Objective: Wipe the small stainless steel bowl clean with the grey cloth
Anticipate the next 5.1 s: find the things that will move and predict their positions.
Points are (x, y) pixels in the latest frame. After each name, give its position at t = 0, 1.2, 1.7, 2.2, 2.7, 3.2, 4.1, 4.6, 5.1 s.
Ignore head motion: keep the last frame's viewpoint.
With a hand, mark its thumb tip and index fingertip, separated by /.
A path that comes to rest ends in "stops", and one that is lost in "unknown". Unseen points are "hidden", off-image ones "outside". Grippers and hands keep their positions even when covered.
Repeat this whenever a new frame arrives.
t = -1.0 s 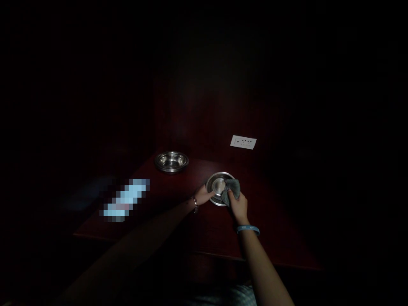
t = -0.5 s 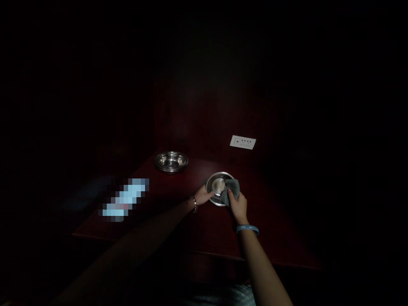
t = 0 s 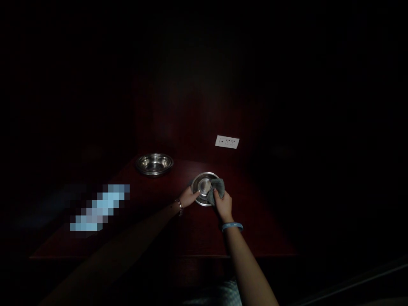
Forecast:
small stainless steel bowl: (205, 189) (205, 188) (205, 188) (205, 189) (206, 186) stops
grey cloth: (217, 189) (217, 189) (216, 190) (216, 189) (217, 188) (212, 180) (215, 179) (215, 183) (216, 183)
left hand: (202, 191)/(203, 183) (203, 193)/(202, 184) (201, 189)/(201, 184) (201, 190)/(202, 188) (202, 186)/(204, 183) (197, 181)/(199, 178) (201, 181)/(202, 177) (201, 183)/(201, 180) unknown
right hand: (215, 188)/(213, 191) (216, 188)/(214, 191) (215, 188)/(213, 191) (215, 188)/(214, 191) (216, 187)/(213, 194) (210, 179)/(210, 184) (212, 179)/(212, 185) (214, 181)/(214, 187) (215, 182)/(215, 187)

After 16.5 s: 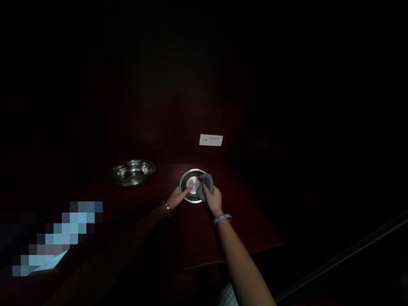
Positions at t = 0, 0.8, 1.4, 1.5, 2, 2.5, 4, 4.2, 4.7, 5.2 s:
small stainless steel bowl: (194, 186) (194, 187) (192, 188) (191, 188) (191, 189) (190, 190) (184, 186) (185, 187) (185, 191) (186, 191)
grey cloth: (205, 185) (205, 185) (204, 187) (203, 187) (203, 188) (202, 189) (194, 189) (195, 191) stops
left hand: (192, 187)/(191, 181) (189, 190)/(189, 183) (184, 183)/(187, 181) (183, 182)/(186, 181) (185, 184)/(186, 181) (187, 187)/(185, 184) (179, 188)/(178, 183) stops
right hand: (204, 185)/(203, 190) (204, 186)/(207, 190) (202, 186)/(202, 193) (201, 187)/(202, 193) (201, 187)/(201, 193) (199, 188)/(200, 192) (191, 190)/(191, 193) (193, 190)/(193, 193) (193, 190)/(194, 190) (195, 190)/(196, 189)

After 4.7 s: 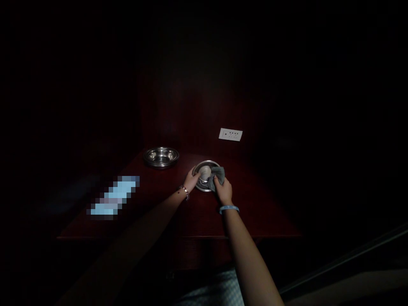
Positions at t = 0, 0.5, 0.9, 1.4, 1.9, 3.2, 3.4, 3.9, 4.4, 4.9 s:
left hand: (201, 173)/(201, 166) (203, 172)/(203, 169) (204, 172)/(203, 169) (208, 177)/(206, 169) (205, 176)/(205, 169) (204, 177)/(203, 165) (203, 176)/(203, 168) (209, 176)/(204, 165) stops

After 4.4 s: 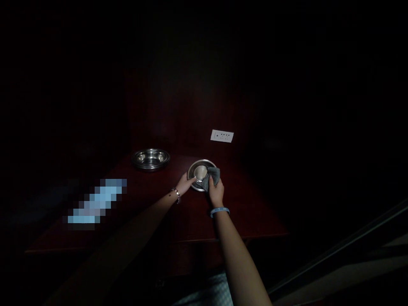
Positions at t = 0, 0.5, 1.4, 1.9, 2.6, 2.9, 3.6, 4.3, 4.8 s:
left hand: (198, 177)/(197, 171) (198, 176)/(197, 171) (204, 183)/(204, 177) (202, 182)/(204, 177) (199, 180)/(202, 175) (197, 178)/(198, 176) (202, 180)/(200, 169) (199, 180)/(199, 171) (196, 177)/(197, 172)

